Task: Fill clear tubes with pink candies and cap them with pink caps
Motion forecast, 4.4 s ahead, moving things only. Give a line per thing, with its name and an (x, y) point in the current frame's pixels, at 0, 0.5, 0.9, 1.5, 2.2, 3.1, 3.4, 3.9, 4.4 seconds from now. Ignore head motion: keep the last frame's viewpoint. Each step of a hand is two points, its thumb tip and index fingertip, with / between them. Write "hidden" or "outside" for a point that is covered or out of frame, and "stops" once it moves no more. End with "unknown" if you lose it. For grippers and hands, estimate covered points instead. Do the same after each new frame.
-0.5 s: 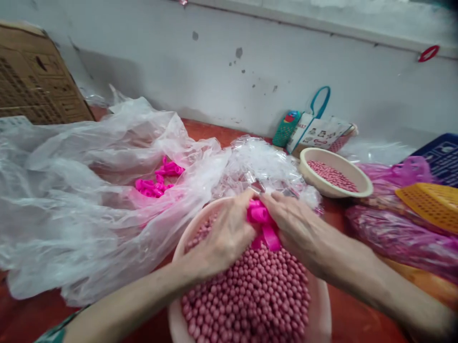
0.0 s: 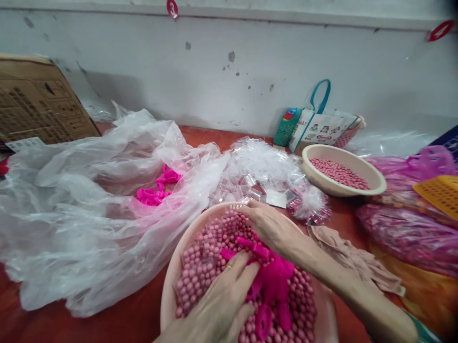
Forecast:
clear tube of pink candies: hidden (240, 216) (232, 237) (206, 263) (231, 287) (230, 292) (234, 298) (231, 286) (232, 290)
pink cap with loop: hidden hidden (250, 249) (248, 242) (254, 250) (242, 276) (245, 288) (241, 273) (240, 275)
left hand: (244, 312)/(258, 266) (238, 267)/(250, 251) (241, 246)/(247, 229) (214, 264)/(215, 254) (241, 289)/(243, 271) (243, 296)/(253, 287) (249, 304)/(257, 307) (240, 289)/(239, 262) (237, 292)/(240, 269)
right hand: (254, 223)/(241, 217) (248, 211)/(251, 215) (249, 228)/(248, 237) (253, 247)/(259, 253) (251, 246)/(255, 236) (262, 298)/(248, 295) (266, 319)/(252, 313) (251, 287)/(236, 267) (252, 287)/(232, 276)

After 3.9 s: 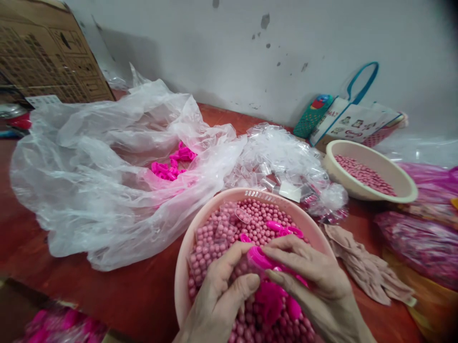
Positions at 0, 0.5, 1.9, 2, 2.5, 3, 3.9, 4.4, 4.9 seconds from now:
clear tube of pink candies: (247, 270) (247, 273) (272, 310) (275, 307) (258, 283) (253, 279) (249, 281) (250, 281) (242, 266)
pink cap with loop: (260, 259) (257, 261) (283, 312) (288, 306) (270, 278) (265, 273) (259, 262) (257, 268) (247, 239)
left hand: (257, 274)/(255, 247) (254, 276)/(256, 255) (280, 305)/(292, 297) (284, 309)/(290, 304) (269, 286)/(276, 291) (263, 283)/(262, 300) (260, 270)/(259, 283) (251, 280)/(251, 259) (246, 262)/(233, 223)
right hand: (271, 274)/(260, 254) (270, 274)/(255, 262) (293, 319)/(289, 320) (288, 295)/(295, 314) (278, 297)/(268, 261) (264, 294)/(263, 262) (288, 252)/(279, 242) (249, 303)/(261, 249) (242, 288)/(254, 230)

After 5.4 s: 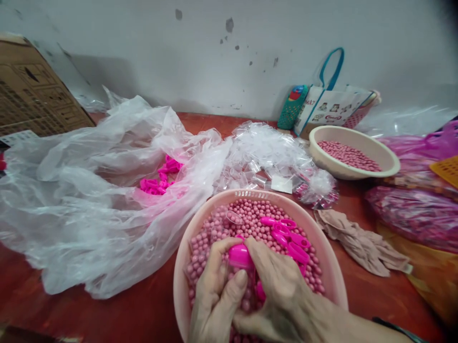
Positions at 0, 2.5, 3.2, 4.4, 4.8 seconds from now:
clear tube of pink candies: (233, 218) (237, 234) (216, 274) (228, 273) (230, 279)
pink cap with loop: hidden (240, 252) (241, 245) (236, 256) (240, 270)
left hand: (246, 266)/(235, 242) (180, 303)/(172, 271) (220, 276)/(222, 264) (226, 282)/(225, 258) (230, 288)/(233, 262)
right hand: (241, 291)/(240, 273) (240, 238)/(239, 236) (244, 250)/(251, 254) (254, 261)/(240, 255) (255, 268)/(244, 269)

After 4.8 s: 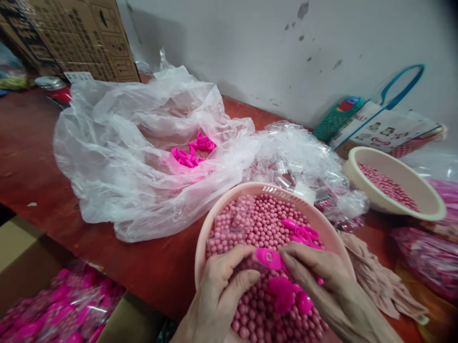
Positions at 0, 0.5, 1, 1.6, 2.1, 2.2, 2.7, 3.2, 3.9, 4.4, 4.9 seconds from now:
pink cap with loop: (268, 258) (267, 255) (267, 256) (260, 252) (258, 248) (263, 253) (255, 256) (254, 242) hidden hidden hidden
clear tube of pink candies: hidden hidden hidden hidden hidden hidden hidden (245, 206) (245, 206) (247, 206) (279, 224)
left hand: (250, 271)/(254, 249) (248, 275)/(249, 250) (252, 277)/(252, 251) (253, 262)/(261, 250) (248, 257)/(246, 237) (252, 264)/(252, 241) (246, 262)/(252, 248) (248, 249)/(246, 223) unknown
right hand: (287, 261)/(273, 258) (278, 270)/(264, 240) (282, 273)/(265, 241) (246, 283)/(259, 254) (261, 267)/(265, 233) (286, 246)/(283, 230) (248, 278)/(259, 231) (239, 272)/(252, 237) (242, 282)/(250, 252) (262, 206)/(253, 215) (290, 226)/(292, 237)

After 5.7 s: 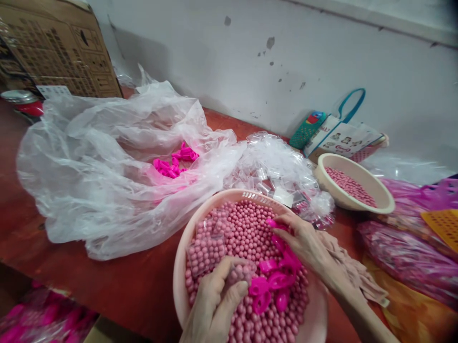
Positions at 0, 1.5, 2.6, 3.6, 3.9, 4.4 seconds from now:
clear tube of pink candies: (241, 273) (237, 277) (240, 281) (233, 282) (238, 280) (236, 287)
pink cap with loop: (276, 226) (252, 265) (249, 267) (240, 262) (245, 260) (243, 270)
left hand: (241, 281)/(242, 261) (241, 284)/(242, 251) (239, 279)/(241, 254) (237, 273)/(235, 247) (241, 275)/(240, 255) (240, 283)/(240, 259)
right hand: (271, 226)/(270, 226) (269, 270)/(266, 271) (264, 280)/(249, 265) (238, 290)/(241, 257) (245, 290)/(240, 250) (241, 298)/(241, 255)

